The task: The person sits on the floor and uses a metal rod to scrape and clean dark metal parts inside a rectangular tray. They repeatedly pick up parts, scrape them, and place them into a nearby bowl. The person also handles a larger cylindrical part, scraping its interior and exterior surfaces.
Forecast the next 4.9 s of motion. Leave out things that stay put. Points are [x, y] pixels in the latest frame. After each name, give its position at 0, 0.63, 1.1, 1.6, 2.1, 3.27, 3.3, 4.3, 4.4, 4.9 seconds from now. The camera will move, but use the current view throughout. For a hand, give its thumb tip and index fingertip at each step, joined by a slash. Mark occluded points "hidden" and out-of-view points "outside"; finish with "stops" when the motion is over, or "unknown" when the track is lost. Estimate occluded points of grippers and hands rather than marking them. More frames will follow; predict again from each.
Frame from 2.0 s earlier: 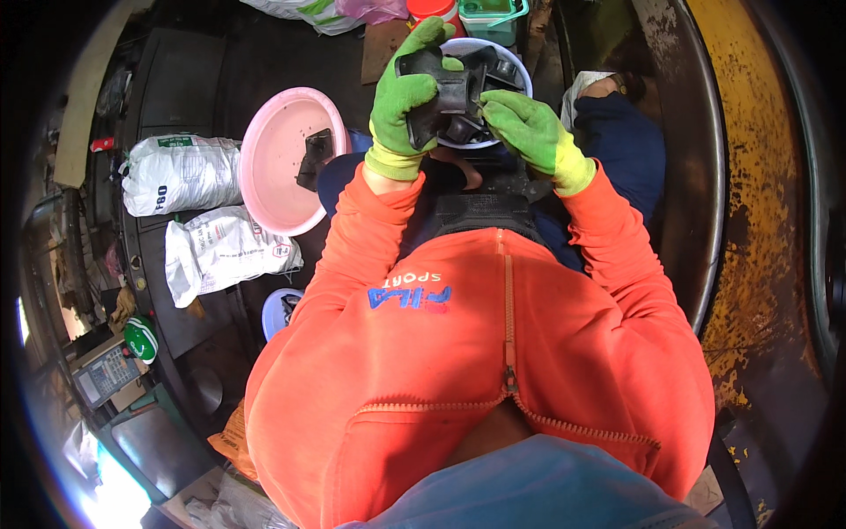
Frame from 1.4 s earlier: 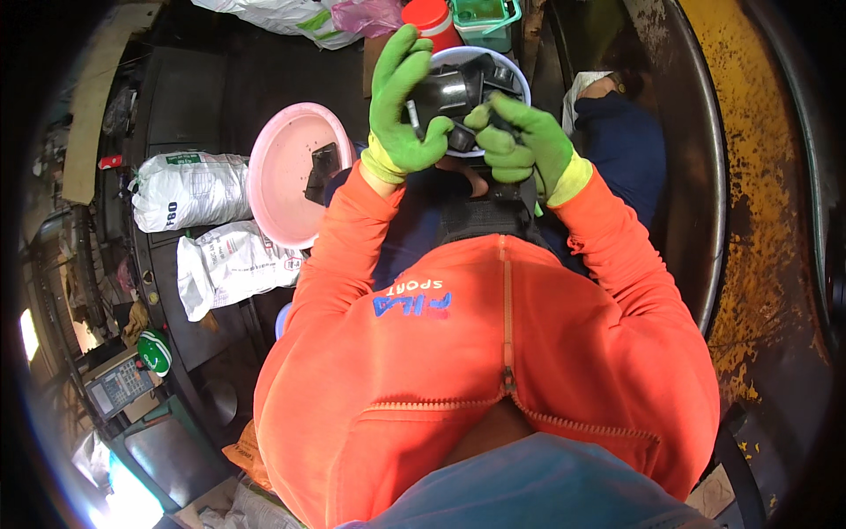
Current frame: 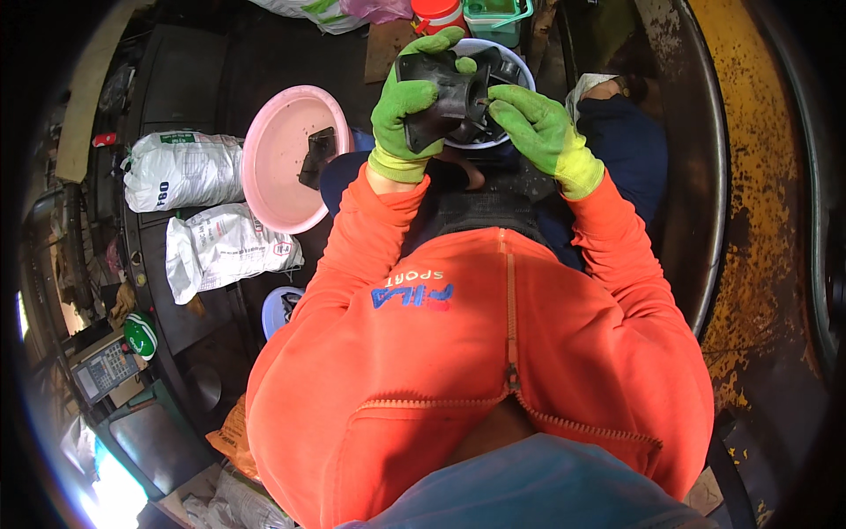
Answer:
black flanged plastic part: [443, 99] [447, 90] [295, 145] hidden hidden hidden hidden hidden hidden hidden
black flanged plastic part: hidden hidden hidden hidden hidden [460, 51] [465, 52] [479, 67] [475, 77] [475, 61]
small scraping knife: [488, 102] [486, 126] [547, 73] [546, 71] [556, 53] hidden hidden hidden hidden hidden
left hand: [422, 94]/[446, 42] [452, 108]/[440, 66] [254, 156]/[272, 114] [287, 346]/[294, 333] [444, 120]/[446, 92] [486, 56]/[441, 23] [492, 56]/[445, 24] [494, 75]/[484, 47] [485, 91]/[492, 58] [503, 75]/[481, 25]
right hand: [494, 112]/[484, 97] [491, 115]/[471, 122] [537, 40]/[517, 45] [523, 41]/[510, 47] [549, 20]/[532, 22] [482, 73]/[473, 48] [480, 77]/[472, 45] [475, 92]/[460, 65] [477, 105]/[455, 85] [462, 72]/[461, 37]

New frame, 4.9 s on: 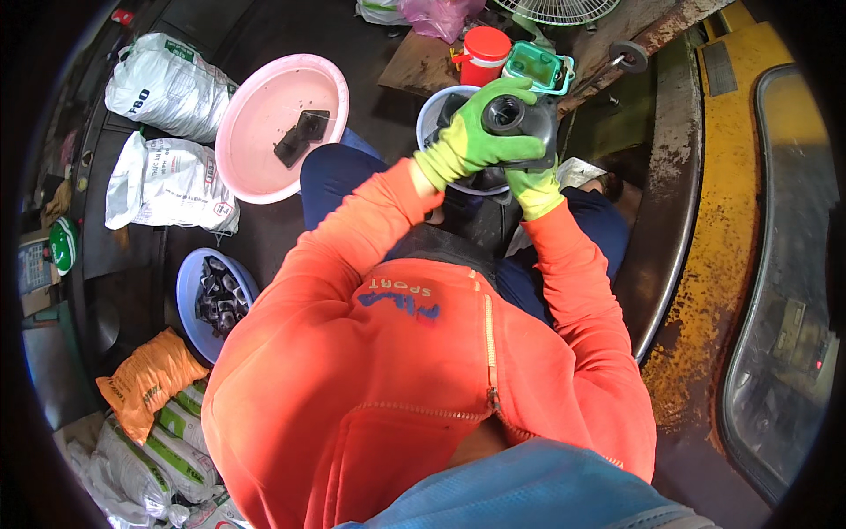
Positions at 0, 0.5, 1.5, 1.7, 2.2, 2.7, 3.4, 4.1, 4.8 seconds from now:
black flanged plastic part: [517, 127] [523, 142] [523, 130] [529, 137] [518, 142] [504, 166] [537, 148] [531, 131] [521, 192]
left hand: [534, 151]/[538, 100] [533, 172]/[547, 131] [539, 150]/[541, 107] [539, 153]/[543, 115] [533, 158]/[543, 123] [490, 193]/[532, 175] [545, 173]/[557, 135] [539, 168]/[559, 114] [514, 229]/[552, 193]
right hand: [495, 128]/[509, 97] [505, 152]/[503, 115] [504, 137]/[515, 111] [510, 139]/[521, 110] [503, 150]/[502, 118] [491, 179]/[485, 140] [497, 166]/[507, 122] [517, 137]/[524, 95] [499, 205]/[494, 159]

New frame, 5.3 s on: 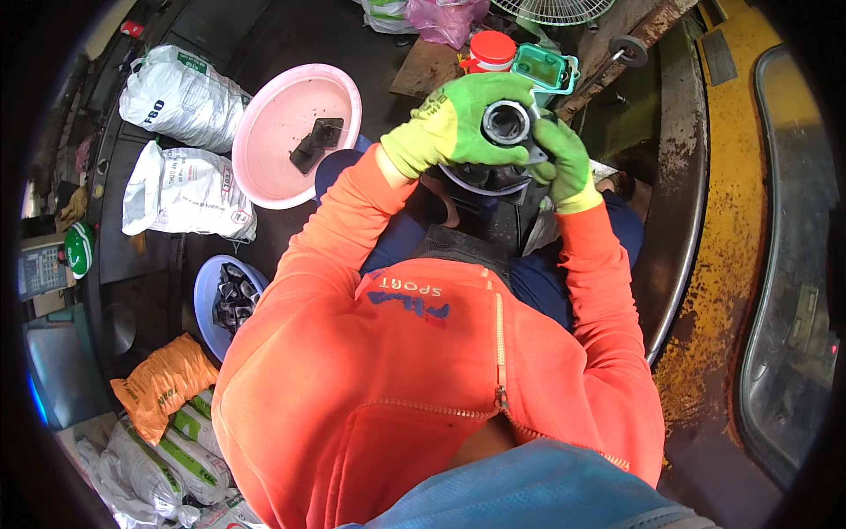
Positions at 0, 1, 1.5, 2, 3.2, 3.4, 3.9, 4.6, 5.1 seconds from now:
black flanged plastic part: [509, 128] [469, 144] [472, 114] [489, 104] [481, 153] [468, 128] [474, 113] [483, 108] [282, 202]
small scraping knife: hidden [512, 136] [508, 131] [509, 140] [543, 136] [509, 134] [508, 130] [523, 170] [510, 156]
left hand: [511, 157]/[528, 103] [468, 106]/[504, 107] [466, 101]/[492, 65] [495, 118]/[489, 47] [466, 118]/[503, 112] [457, 111]/[483, 81] [463, 119]/[487, 59] [482, 126]/[491, 80] [258, 200]/[267, 190]
right hand: [542, 121]/[523, 118] [524, 147]/[514, 127] [510, 145]/[504, 128] [513, 145]/[495, 138] [534, 137]/[521, 124] [518, 140]/[514, 122] [509, 146]/[504, 127] [526, 136]/[499, 150] [507, 162]/[511, 152]

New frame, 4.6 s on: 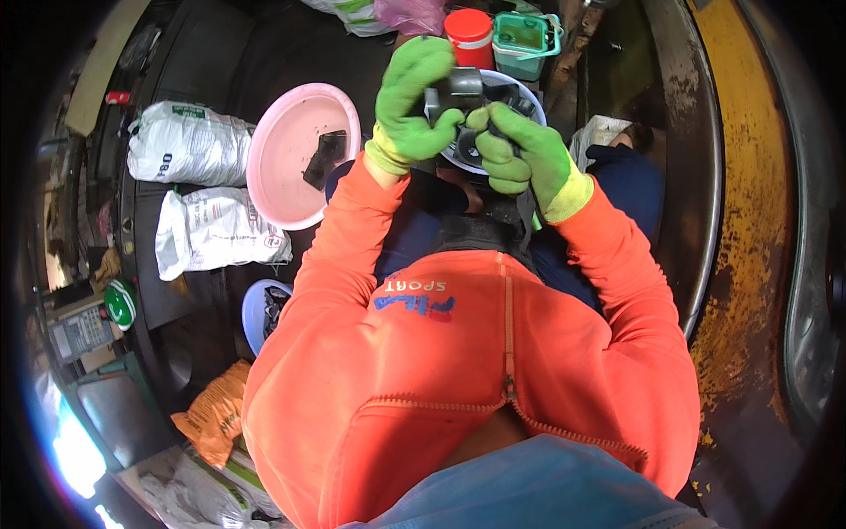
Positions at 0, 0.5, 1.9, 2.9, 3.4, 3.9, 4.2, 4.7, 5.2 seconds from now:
black flanged plastic part: [452, 91] [302, 222] hidden hidden hidden hidden hidden hidden hidden
black flanged plastic part: hidden hidden [479, 120] [499, 116] [499, 148] [508, 109] [509, 118] [488, 151] [509, 110]
small scraping knife: [509, 145] [509, 131] [508, 100] hidden hidden hidden hidden hidden hidden
left hand: [458, 110]/[449, 62] [278, 225]/[285, 214] [477, 138]/[477, 126] [520, 123]/[500, 82] [506, 171]/[528, 131] [535, 125]/[507, 79] [529, 133]/[518, 89] [494, 192]/[526, 153] [525, 127]/[517, 81]
right hand: [503, 109]/[478, 130] [506, 138]/[510, 127] [505, 96]/[494, 90] [483, 117]/[478, 88] [489, 161]/[475, 123] [499, 108]/[500, 75] [486, 129]/[484, 88] [501, 167]/[486, 129] [535, 110]/[507, 81]

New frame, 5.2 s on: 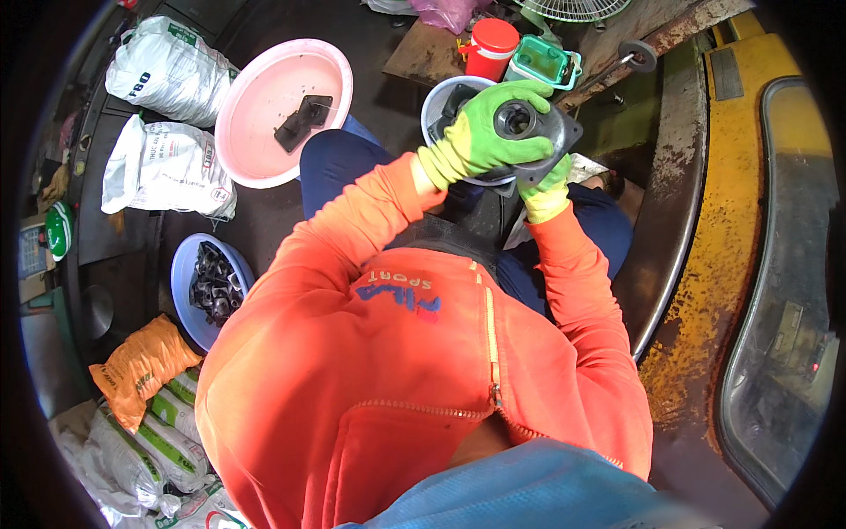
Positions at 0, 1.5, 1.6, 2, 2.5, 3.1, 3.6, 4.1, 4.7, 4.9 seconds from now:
black flanged plastic part: [529, 132] [536, 137] [538, 139] [522, 172] [503, 111] [466, 119] [467, 115] [480, 97] [490, 103] [491, 117]
small scraping knife: hidden hidden hidden hidden hidden [513, 127] [503, 126] [505, 133] [538, 143] [541, 122]
left hand: [539, 153]/[546, 109] [532, 157]/[559, 106] [547, 161]/[552, 120] [520, 197]/[549, 166] [507, 133]/[518, 80] [450, 77]/[493, 90] [456, 88]/[489, 85] [477, 102]/[494, 55] [490, 132]/[488, 69] [498, 154]/[494, 98]
right hand: [550, 140]/[534, 104] [507, 150]/[518, 109] [507, 138]/[519, 105] [497, 189]/[495, 140] [543, 111]/[522, 104] [523, 133]/[519, 112] [511, 140]/[507, 120] [510, 138]/[493, 131] [536, 121]/[508, 128] [534, 125]/[510, 112]

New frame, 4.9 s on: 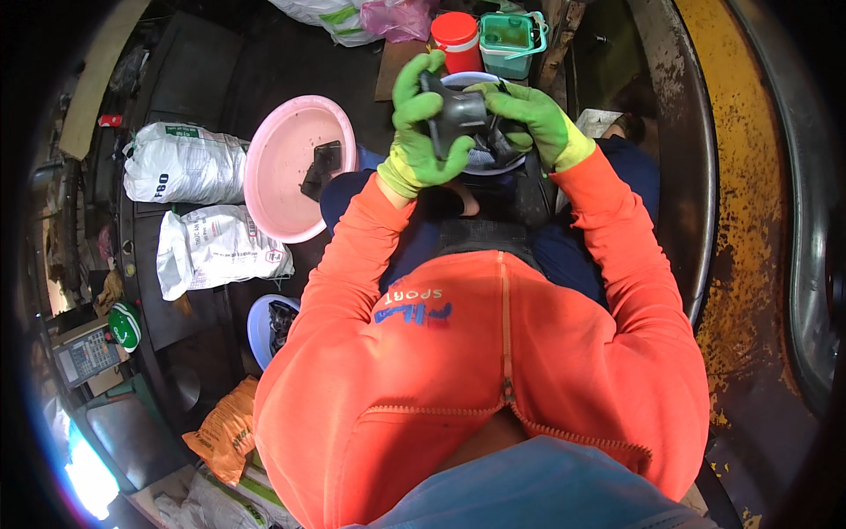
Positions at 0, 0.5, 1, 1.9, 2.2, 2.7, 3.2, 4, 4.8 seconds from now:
black flanged plastic part: [451, 112] [442, 127] [430, 117] [436, 99] [349, 127] hidden hidden hidden hidden
small scraping knife: [506, 95] [515, 89] [473, 111] [519, 157] [524, 120] [515, 131] [549, 128] [468, 108] [440, 86]
left hand: [478, 142]/[439, 96] [417, 109]/[453, 87] [410, 111]/[428, 66] [447, 123]/[447, 75] [324, 131]/[325, 93] [256, 310]/[256, 306] [542, 158]/[551, 153] [474, 90]/[488, 100] [460, 89]/[459, 104]
right hand: [499, 101]/[475, 97] [502, 93]/[495, 75] [481, 125]/[470, 107] [510, 95]/[488, 105] [516, 82]/[498, 86] [503, 113]/[495, 107] [717, 197]/[729, 157] unknown

